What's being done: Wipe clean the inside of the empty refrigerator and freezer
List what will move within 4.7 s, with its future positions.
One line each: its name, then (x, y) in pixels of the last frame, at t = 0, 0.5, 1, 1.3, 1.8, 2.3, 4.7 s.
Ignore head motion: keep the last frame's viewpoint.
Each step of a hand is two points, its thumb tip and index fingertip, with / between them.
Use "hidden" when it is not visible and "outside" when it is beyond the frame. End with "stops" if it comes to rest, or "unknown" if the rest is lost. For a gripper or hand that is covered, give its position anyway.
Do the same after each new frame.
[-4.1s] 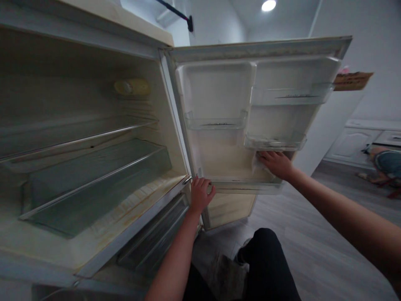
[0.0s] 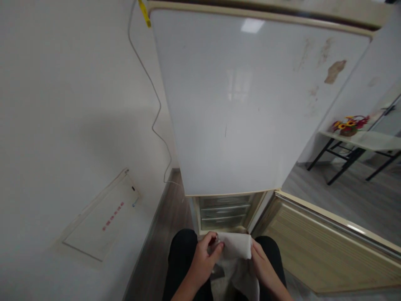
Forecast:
white cleaning cloth: (238, 259) (249, 256) (242, 255) (240, 264) (245, 247) (233, 259) (239, 244)
left hand: (222, 243)/(221, 244) (232, 242)/(227, 242) (234, 243)/(231, 227) (233, 246)/(235, 234) (245, 237)/(243, 242) (234, 245)/(237, 229) (224, 251)/(223, 251)
right hand: (247, 240)/(236, 241) (262, 237)/(256, 239) (254, 237)/(242, 234) (251, 244)/(240, 240) (245, 246)/(237, 244) unknown

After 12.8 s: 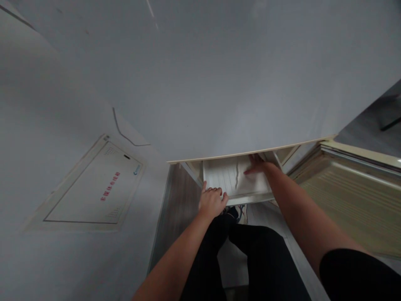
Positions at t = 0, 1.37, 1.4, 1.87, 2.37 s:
white cleaning cloth: (251, 176) hidden hidden (233, 182) (236, 181)
left hand: (225, 193)/(222, 198) (221, 194)/(218, 200) (221, 195)/(217, 201) (221, 197)/(217, 205) (216, 189)/(211, 179)

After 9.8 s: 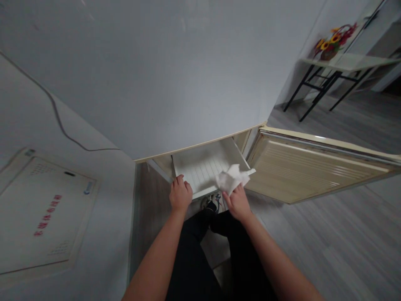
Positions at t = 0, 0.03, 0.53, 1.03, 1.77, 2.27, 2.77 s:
white cleaning cloth: (232, 178) (225, 183) (211, 186) (215, 184) (238, 176) (255, 164) hidden
right hand: (224, 194)/(221, 187) (216, 199)/(215, 190) (208, 201)/(208, 189) (206, 192)/(208, 185) (228, 185)/(228, 180) (254, 164)/(248, 169) unknown

